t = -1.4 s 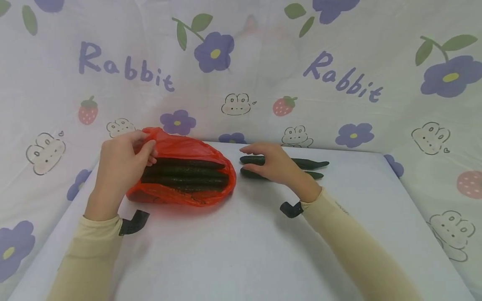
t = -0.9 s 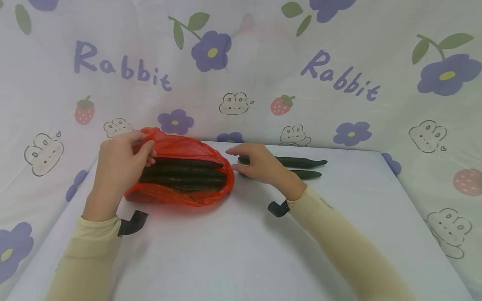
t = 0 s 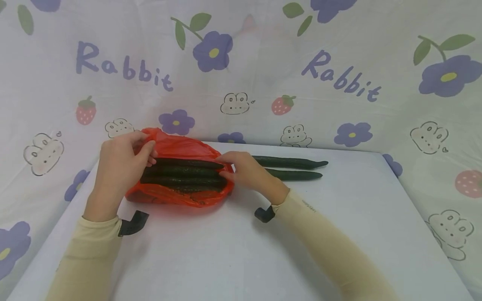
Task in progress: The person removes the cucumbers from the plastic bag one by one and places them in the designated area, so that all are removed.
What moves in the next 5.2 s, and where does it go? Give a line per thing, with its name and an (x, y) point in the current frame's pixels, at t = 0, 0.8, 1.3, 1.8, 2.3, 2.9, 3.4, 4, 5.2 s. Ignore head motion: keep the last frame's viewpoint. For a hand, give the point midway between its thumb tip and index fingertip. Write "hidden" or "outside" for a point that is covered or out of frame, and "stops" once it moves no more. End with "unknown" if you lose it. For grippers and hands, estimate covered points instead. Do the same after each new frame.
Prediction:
right hand: (223, 167) (216, 170) (217, 175) (219, 178) (218, 179) (218, 181) (217, 178) (213, 171) (217, 175)

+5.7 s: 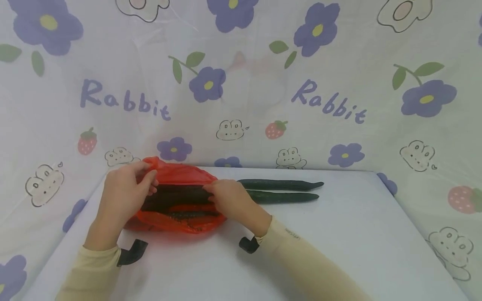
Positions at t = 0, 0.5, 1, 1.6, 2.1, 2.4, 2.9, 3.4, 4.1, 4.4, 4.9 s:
dark green cucumber: (178, 194) (188, 193) (196, 192) (207, 189) (218, 188) (224, 187) (235, 186) (246, 186) (266, 189) (272, 192) (280, 195)
right hand: (214, 190) (223, 188) (233, 188) (242, 184) (252, 184) (257, 184) (265, 184) (274, 184) (293, 186) (298, 189) (307, 193)

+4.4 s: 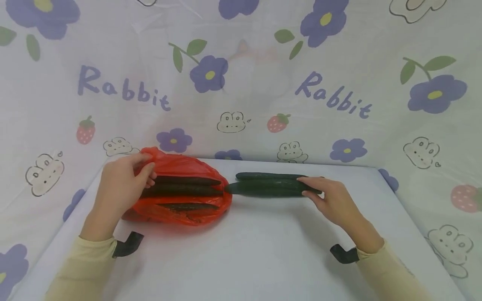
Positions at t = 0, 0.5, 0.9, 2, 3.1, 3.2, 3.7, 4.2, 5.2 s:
dark green cucumber: (273, 187) (281, 190) (282, 194) (282, 202) stops
right hand: (300, 184) (308, 189) (307, 190) (306, 198) (306, 198) (306, 198) (304, 192) (296, 184) (270, 176)

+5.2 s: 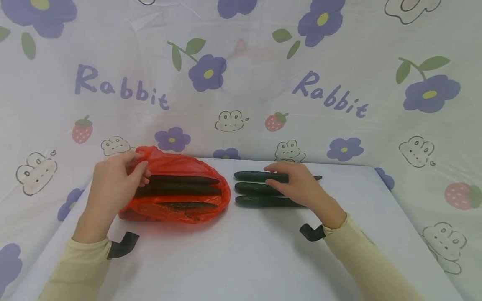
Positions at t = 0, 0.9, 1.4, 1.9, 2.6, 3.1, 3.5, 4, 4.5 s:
right hand: (268, 175) (259, 177) (253, 177) (247, 177) (235, 179) (221, 183) (215, 187) (211, 193) (214, 203)

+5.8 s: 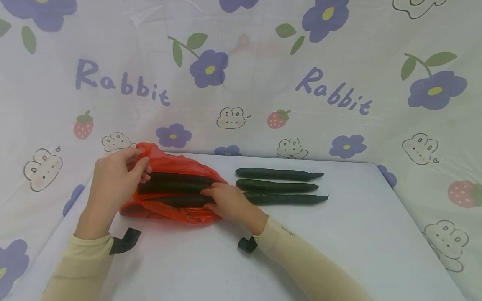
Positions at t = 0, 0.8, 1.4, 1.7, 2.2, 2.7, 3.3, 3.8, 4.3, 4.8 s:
dark green cucumber: (182, 201) (183, 199) (184, 195) (185, 192) (186, 186) (184, 193) (184, 199) (186, 193) (191, 180) (202, 187)
right hand: (211, 197) (212, 195) (213, 187) (213, 184) (214, 179) (213, 189) (213, 194) (212, 191) (214, 177) (224, 186)

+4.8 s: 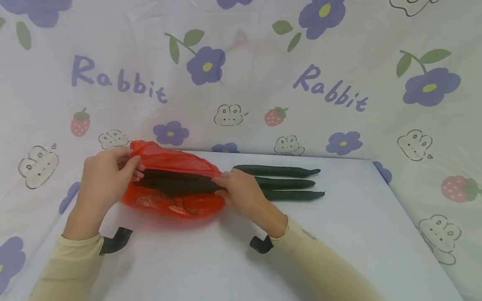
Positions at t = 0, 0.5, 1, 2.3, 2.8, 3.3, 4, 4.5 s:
dark green cucumber: (198, 186) (209, 199) (219, 198) (252, 188) (267, 191) (280, 195) (285, 202) (286, 206)
right hand: (221, 184) (228, 194) (243, 193) (282, 187) (295, 188) (307, 192) (311, 198) (310, 201)

